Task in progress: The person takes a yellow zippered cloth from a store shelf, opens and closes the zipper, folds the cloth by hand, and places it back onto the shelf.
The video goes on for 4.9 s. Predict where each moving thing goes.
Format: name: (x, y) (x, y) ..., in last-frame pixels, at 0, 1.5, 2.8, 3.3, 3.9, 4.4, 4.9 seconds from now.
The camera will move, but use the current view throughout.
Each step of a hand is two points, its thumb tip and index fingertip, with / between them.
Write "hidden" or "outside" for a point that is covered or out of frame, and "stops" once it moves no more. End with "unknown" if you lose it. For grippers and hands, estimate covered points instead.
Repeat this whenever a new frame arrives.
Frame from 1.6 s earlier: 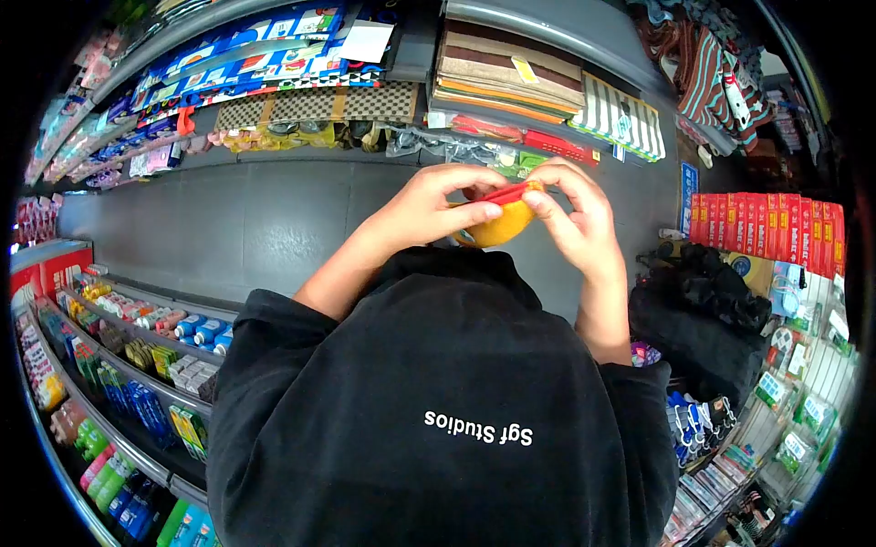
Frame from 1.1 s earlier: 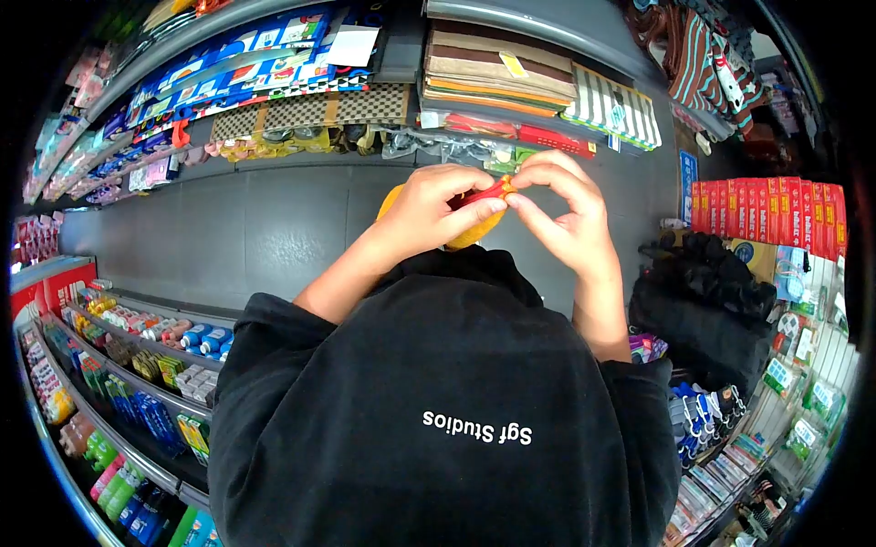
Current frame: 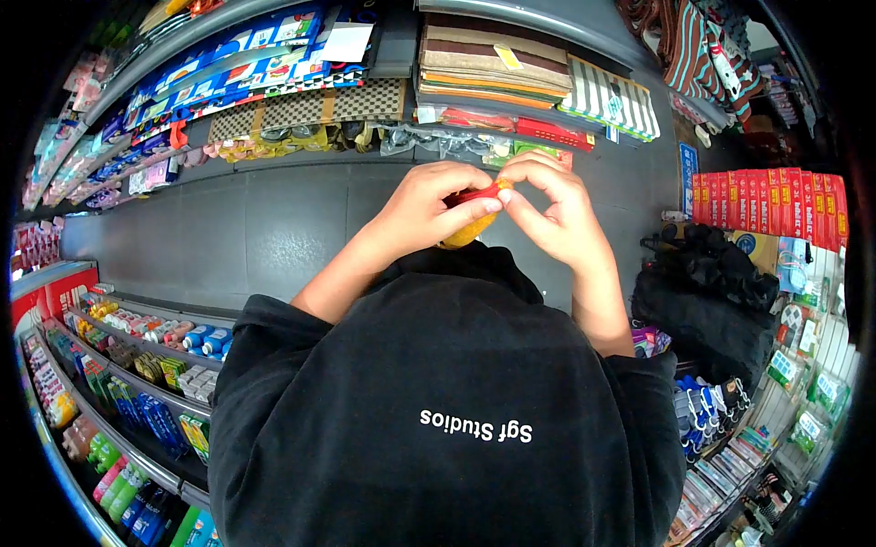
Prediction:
yellow cloth with red trim: (469, 224) (561, 206) (580, 208) (589, 207) (585, 207) (581, 209) (579, 197)
left hand: (496, 206)/(489, 192) (444, 212)/(439, 199) (453, 219)/(457, 210) (449, 221)/(450, 207) (446, 210)/(452, 196) (445, 204)/(445, 196) (435, 209)/(434, 197)
right hand: (506, 195)/(509, 184) (646, 193)/(650, 177) (685, 191)/(686, 176) (708, 196)/(706, 180) (711, 191)/(709, 180) (714, 183)/(711, 173) (704, 176)/(703, 166)

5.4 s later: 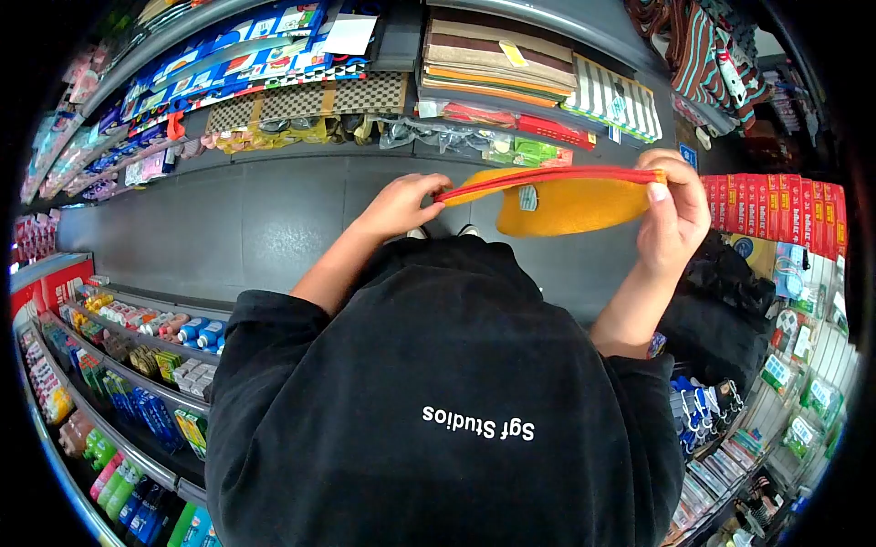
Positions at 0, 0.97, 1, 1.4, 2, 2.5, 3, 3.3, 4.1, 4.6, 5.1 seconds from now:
yellow cloth with red trim: (564, 201) (527, 200) (526, 200) (518, 205) (524, 203) (534, 197) (537, 196) (540, 198) (552, 188) (540, 192) (553, 193)
left hand: (445, 206)/(447, 189) (479, 180)/(485, 163) (480, 181)/(486, 163) (473, 192)/(474, 176) (466, 211)/(468, 191) (458, 202)/(460, 189) (455, 197)/(453, 187) (453, 193)/(446, 188) (459, 200)/(454, 185) (444, 193)/(431, 184) (446, 211)/(441, 190)
right hand: (650, 183)/(651, 170) (579, 184)/(578, 169) (577, 185)/(575, 169) (569, 186)/(567, 171) (575, 185)/(572, 169) (604, 168)/(605, 153) (611, 169)/(610, 155) (623, 161)/(622, 149) (645, 155)/(644, 143) (641, 157)/(641, 143) (631, 171)/(630, 157)

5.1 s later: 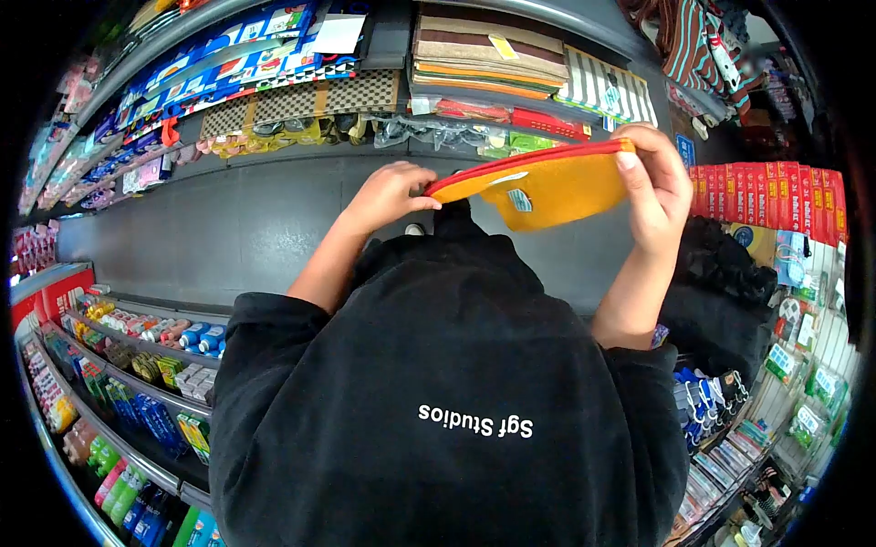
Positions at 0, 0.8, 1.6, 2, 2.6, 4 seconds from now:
yellow cloth with red trim: (545, 182) (530, 176) (471, 130) (440, 134) (496, 119) (599, 243)
left hand: (438, 205)/(433, 184) (552, 141)/(549, 123) (490, 71)/(496, 59) (392, 60)/(414, 42) (331, 63)/(340, 50) outside
right hand: (622, 154)/(620, 139) (571, 162)/(571, 129) (503, 164)/(524, 150) (515, 173)/(523, 165) (650, 159)/(654, 151) (805, 103)/(734, 39)

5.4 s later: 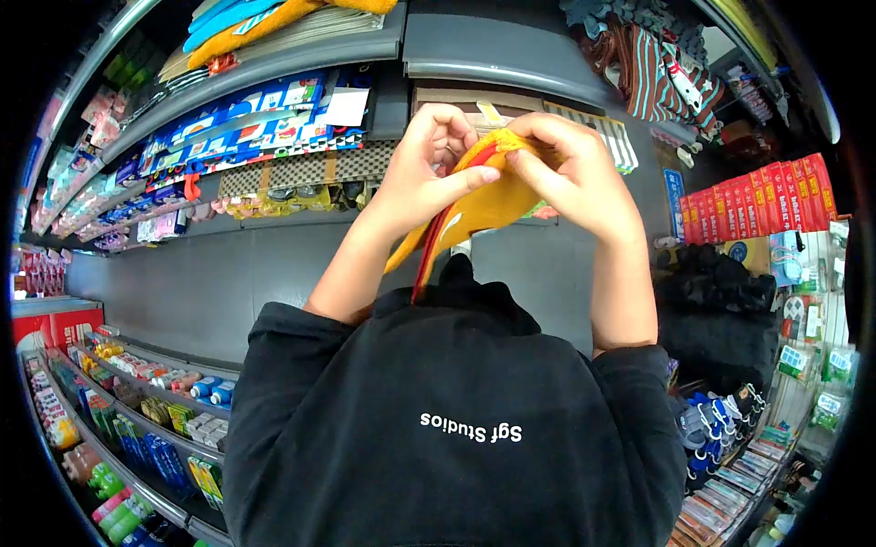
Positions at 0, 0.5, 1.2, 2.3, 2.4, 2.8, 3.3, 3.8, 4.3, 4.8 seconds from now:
yellow cloth with red trim: (486, 198) (524, 177) (534, 195) (548, 197) (545, 198) (538, 195) (537, 193) (538, 199) (541, 212) (536, 208)
left hand: (489, 169)/(469, 138) (455, 202)/(443, 171) (437, 219)/(440, 202) (445, 252)/(450, 231) (444, 249)/(448, 228) (436, 236)/(434, 225) (450, 266)/(448, 244) (443, 246)/(439, 234) (438, 238)/(432, 230) (421, 227)/(418, 213)
right hand: (515, 154)/(506, 135) (569, 136)/(565, 118) (597, 155)/(593, 136) (617, 168)/(613, 148) (618, 166)/(614, 146) (616, 161)/(614, 140) (609, 159)/(607, 141) (612, 167)/(610, 149) (617, 199)/(609, 175) (644, 175)/(640, 160)

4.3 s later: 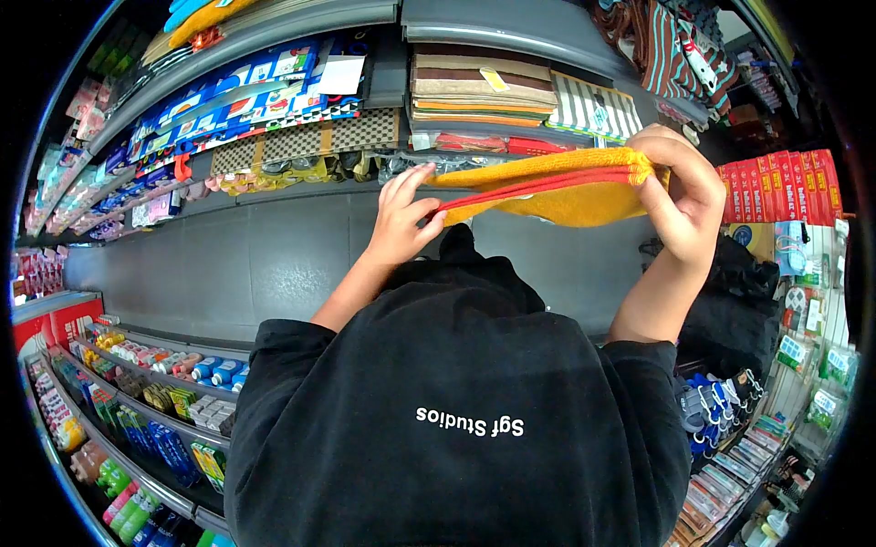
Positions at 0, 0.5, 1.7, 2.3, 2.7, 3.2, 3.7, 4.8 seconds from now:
yellow cloth with red trim: (554, 187) (551, 182) (544, 133) outside (544, 8) (543, 8) (542, 12) outside
left hand: (440, 212)/(435, 203) (423, 199)/(420, 185) (390, 139)/(389, 117) (607, 112)/(599, 91) (598, 84)/(600, 84) (608, 77)/(609, 77) (603, 83)/(596, 77) outside
right hand: (642, 181)/(635, 154) (666, 155)/(662, 139) (678, 122)/(667, 107) outside (433, 24)/(419, 8) (639, 71)/(598, 82) (610, 26)/(590, 21) outside

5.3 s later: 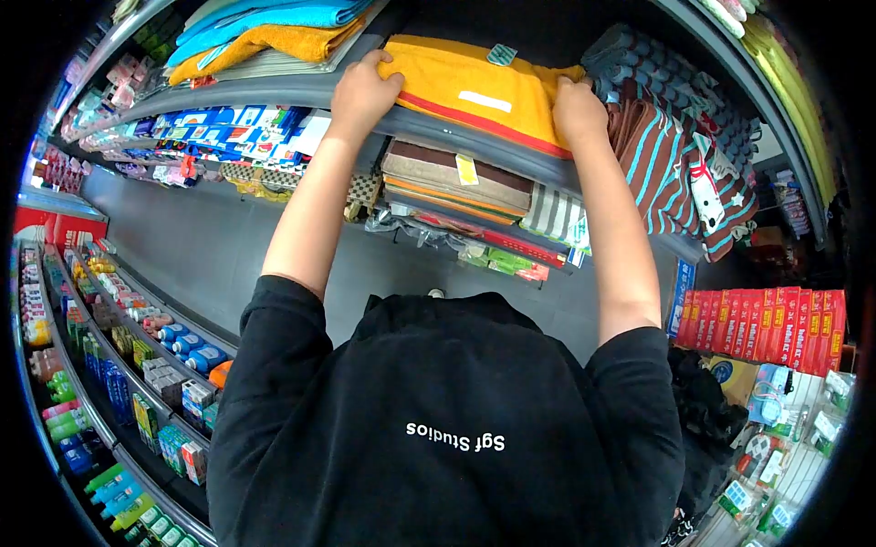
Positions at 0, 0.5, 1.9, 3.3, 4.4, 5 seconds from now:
yellow cloth with red trim: (479, 90) (476, 95) (381, 62) stops
left hand: (392, 75)/(384, 52) (457, 48)/(454, 28) (289, 164)/(298, 156) (277, 210)/(285, 202) (204, 125)/(212, 117) (201, 97)/(207, 82)
right hand: (566, 91)/(563, 83) (529, 68)/(522, 53) (443, 85)/(453, 87) (391, 53)/(397, 57) outside (314, 40)/(355, 56)

